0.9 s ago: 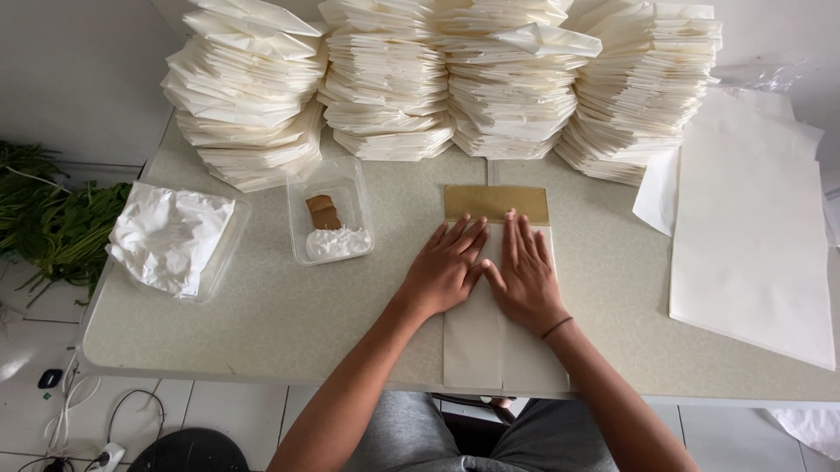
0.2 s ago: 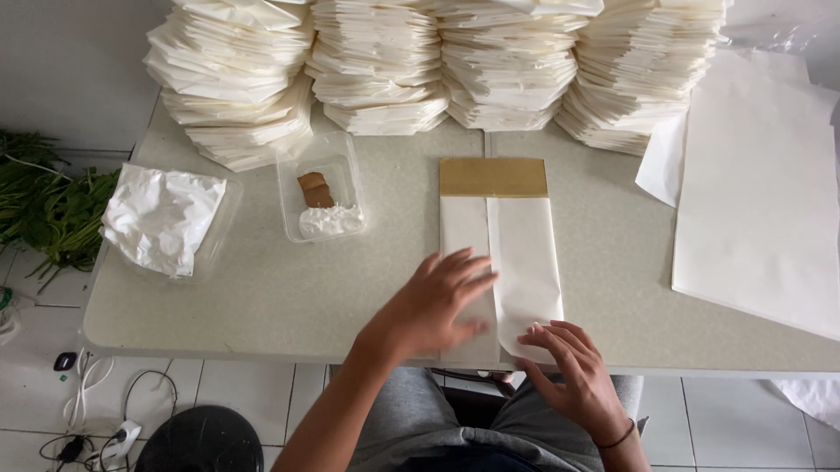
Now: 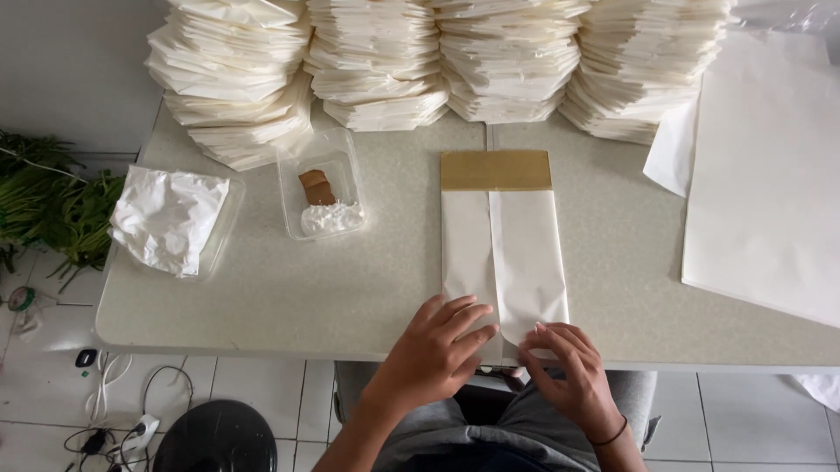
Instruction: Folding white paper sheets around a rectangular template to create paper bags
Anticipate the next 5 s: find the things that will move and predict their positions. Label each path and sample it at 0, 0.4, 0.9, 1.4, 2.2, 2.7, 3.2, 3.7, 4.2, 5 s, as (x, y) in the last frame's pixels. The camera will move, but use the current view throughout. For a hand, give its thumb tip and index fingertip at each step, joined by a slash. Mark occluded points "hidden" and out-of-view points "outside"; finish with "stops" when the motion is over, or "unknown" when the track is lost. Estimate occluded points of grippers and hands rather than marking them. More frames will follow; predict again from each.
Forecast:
left hand: (479, 356)/(494, 330) (495, 358)/(506, 344) (497, 341)/(504, 349) (492, 358)/(491, 351) (472, 318)/(475, 293) (482, 341)/(486, 314) (482, 350)/(484, 305) (485, 369)/(490, 311) (487, 351)/(495, 338) (470, 317)/(497, 292)
right hand: (524, 353)/(537, 328) (530, 348)/(550, 322) (530, 347)/(552, 321) (520, 357)/(532, 338) (497, 333)/(505, 277) (495, 377)/(514, 309) (489, 374)/(513, 328) (517, 382)/(557, 343) (526, 356)/(535, 318) (558, 325)/(520, 261)

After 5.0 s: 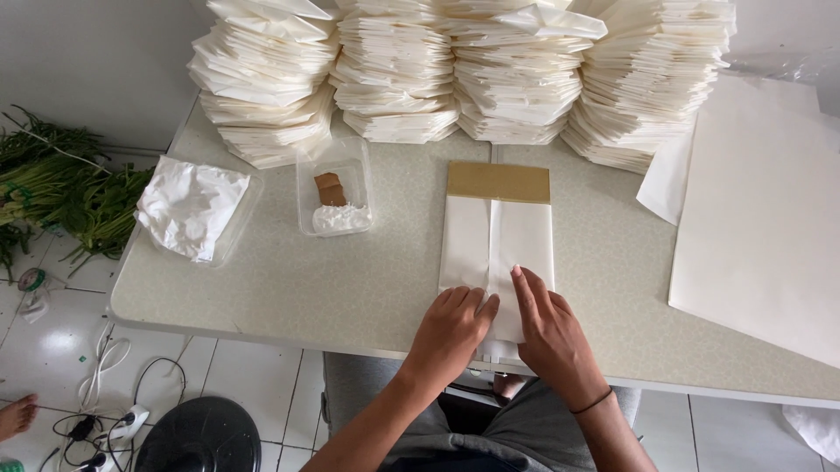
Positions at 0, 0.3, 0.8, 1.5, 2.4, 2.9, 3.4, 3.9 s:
left hand: (464, 320)/(491, 297) (477, 307)/(481, 302) (480, 288)/(488, 273) (471, 284)/(469, 256) (487, 294)/(480, 268) (497, 308)/(489, 254) (470, 300)/(499, 301) (491, 271)/(508, 291)
right hand: (547, 334)/(514, 268) (515, 312)/(527, 246) (478, 346)/(509, 330) (441, 337)/(470, 282) (493, 339)/(527, 288) (525, 291)/(563, 229) (529, 283)/(555, 228) (526, 287)/(556, 226)

